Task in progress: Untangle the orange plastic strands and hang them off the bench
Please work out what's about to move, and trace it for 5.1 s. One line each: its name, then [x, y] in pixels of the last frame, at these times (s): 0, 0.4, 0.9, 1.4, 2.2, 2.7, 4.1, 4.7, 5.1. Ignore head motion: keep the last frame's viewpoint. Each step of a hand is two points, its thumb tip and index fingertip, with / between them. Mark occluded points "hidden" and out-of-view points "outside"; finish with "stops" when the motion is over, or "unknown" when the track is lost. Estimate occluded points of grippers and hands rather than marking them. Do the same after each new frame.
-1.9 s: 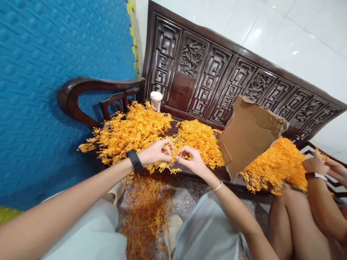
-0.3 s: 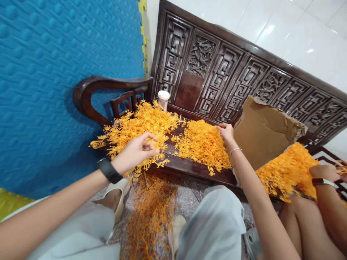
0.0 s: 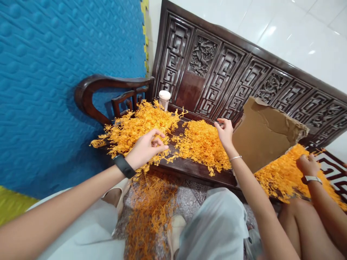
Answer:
orange plastic branch with leafy sprigs: [162, 141] [178, 137] [185, 131] [183, 137] [183, 152] [184, 152] [182, 146] [190, 144] [182, 141]
small orange plastic sprig: [212, 172] [212, 172] [212, 172] [212, 172] [212, 172] [212, 172] [212, 172] [211, 171] [209, 162]
left hand: [169, 147]/[165, 139] [186, 147]/[182, 139] [194, 142]/[189, 136] [190, 145]/[185, 142] [182, 161]/[184, 157] [182, 160]/[183, 156] [183, 153]/[183, 145] [193, 152]/[192, 145] [187, 150]/[186, 142]
right hand: [217, 123]/[218, 121] [214, 130]/[213, 128] [217, 132]/[207, 137] [197, 156]/[195, 152] [222, 147]/[219, 148] [225, 134]/[225, 134] [190, 151]/[189, 149] [207, 173]/[207, 170] [206, 165]/[206, 165]

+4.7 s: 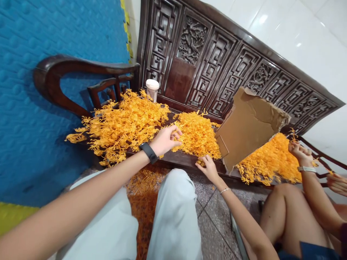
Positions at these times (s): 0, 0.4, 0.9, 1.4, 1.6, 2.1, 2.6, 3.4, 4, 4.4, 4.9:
orange plastic branch with leafy sprigs: [179, 135] [170, 132] [158, 133] [156, 133] [157, 133] [160, 131] [166, 137] [164, 143] [165, 148] [174, 144] [174, 158]
small orange plastic sprig: [201, 162] [199, 153] [196, 146] hidden hidden hidden hidden hidden hidden hidden hidden
left hand: [182, 143]/[181, 137] [176, 141]/[175, 134] [165, 138]/[162, 132] [162, 138]/[159, 132] [162, 139]/[159, 132] [165, 139]/[161, 132] [170, 141]/[169, 135] [170, 147]/[170, 140] [172, 142]/[165, 145] [178, 143]/[172, 146] [174, 163]/[162, 169]
right hand: [198, 164]/[197, 161] [197, 156]/[197, 156] [195, 148]/[196, 149] [195, 145]/[194, 147] [196, 145]/[195, 147] [193, 136]/[189, 142] [170, 142]/[170, 142] [168, 144]/[169, 144] [171, 135]/[172, 138] [197, 126]/[192, 130] [204, 111]/[206, 112]

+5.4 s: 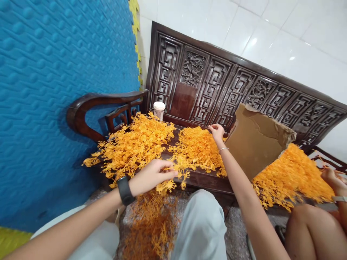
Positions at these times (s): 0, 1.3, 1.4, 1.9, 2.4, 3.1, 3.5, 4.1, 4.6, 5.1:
orange plastic branch with leafy sprigs: [175, 173] [168, 155] [166, 157] [151, 159] [166, 156] [162, 155] [160, 154] [165, 155] [167, 158] [155, 157]
left hand: [178, 172]/[168, 179] [172, 157]/[166, 160] [171, 155]/[164, 159] [160, 160]/[153, 163] [174, 157]/[169, 160] [170, 155]/[165, 157] [169, 151]/[163, 155] [175, 154]/[168, 158] [175, 152]/[171, 153] [163, 150]/[157, 154]
right hand: [210, 125]/[210, 127] [176, 153]/[177, 157] [189, 146]/[189, 150] [213, 139]/[215, 138] [205, 127]/[205, 128] [208, 127]/[209, 129] [190, 141]/[185, 150] [175, 162]/[177, 164] [178, 155]/[180, 159] [214, 142]/[216, 143]

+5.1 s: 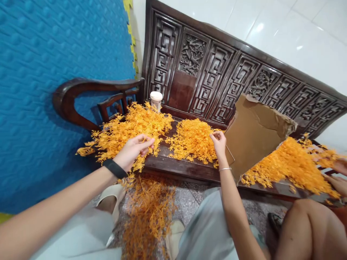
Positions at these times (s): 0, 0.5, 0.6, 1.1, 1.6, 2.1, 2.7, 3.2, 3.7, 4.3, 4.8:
orange plastic branch with leafy sprigs: [149, 147] [157, 147] [158, 146] [166, 140] [162, 144] [162, 145] [168, 150] [174, 146] [181, 179] [184, 174] [177, 167]
left hand: [158, 140]/[152, 144] [166, 145]/[160, 148] [167, 144]/[161, 148] [177, 142]/[171, 145] [171, 136]/[166, 139] [170, 138]/[166, 142] [175, 145]/[170, 151] [181, 142]/[175, 149] [192, 182]/[183, 194] [200, 175]/[192, 185] [188, 156]/[181, 164]
right hand: [211, 134]/[213, 135] [207, 122]/[207, 123] [208, 121]/[207, 122] [208, 121]/[208, 122] [188, 126]/[183, 135] [170, 159]/[171, 159] [174, 156]/[175, 158] [183, 144]/[183, 146] [210, 132]/[212, 132] [206, 129]/[206, 129] [209, 131]/[209, 129]

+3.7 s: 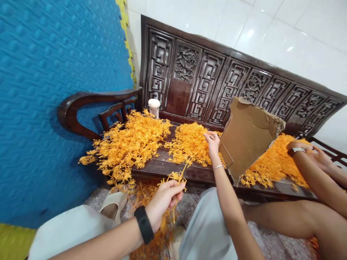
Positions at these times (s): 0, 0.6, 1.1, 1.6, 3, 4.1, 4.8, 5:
orange plastic branch with leafy sprigs: [178, 181] [181, 175] [174, 169] [159, 152] [164, 161] [165, 161] [161, 163] [161, 169]
left hand: [188, 183]/[181, 195] [196, 175]/[189, 185] [184, 158]/[178, 166] [168, 147]/[164, 151] [165, 161]/[169, 163] [169, 161]/[172, 157] [162, 165]/[164, 168] [164, 170]/[164, 173]
right hand: [206, 135]/[208, 134] [203, 132]/[203, 132] [206, 133]/[206, 132] [178, 162]/[176, 166] [170, 156]/[166, 153] [165, 172]/[158, 170] [183, 147]/[177, 148] [180, 152]/[177, 151]

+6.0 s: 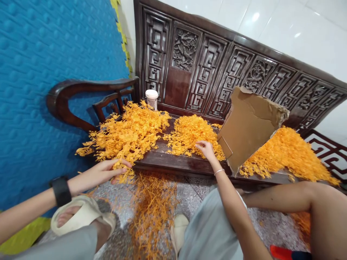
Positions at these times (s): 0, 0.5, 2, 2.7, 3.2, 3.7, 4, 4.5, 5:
orange plastic branch with leafy sprigs: [124, 172] [139, 169] [160, 167] [174, 158] [177, 157] [176, 158] [167, 168] [149, 165] [161, 164]
left hand: [129, 170]/[134, 167] [147, 169]/[151, 163] [165, 167]/[158, 170] [179, 156]/[173, 162] [182, 156]/[174, 163] [180, 156]/[174, 163] [177, 158]/[170, 166] [158, 155]/[159, 158] [166, 157]/[169, 158]
right hand: [196, 145]/[195, 144] [196, 147]/[194, 145] [189, 143]/[189, 145] [197, 138]/[196, 139] [201, 138]/[199, 139] [199, 138]/[198, 140] [216, 137]/[211, 139] [196, 148]/[196, 144] [183, 159]/[178, 156]

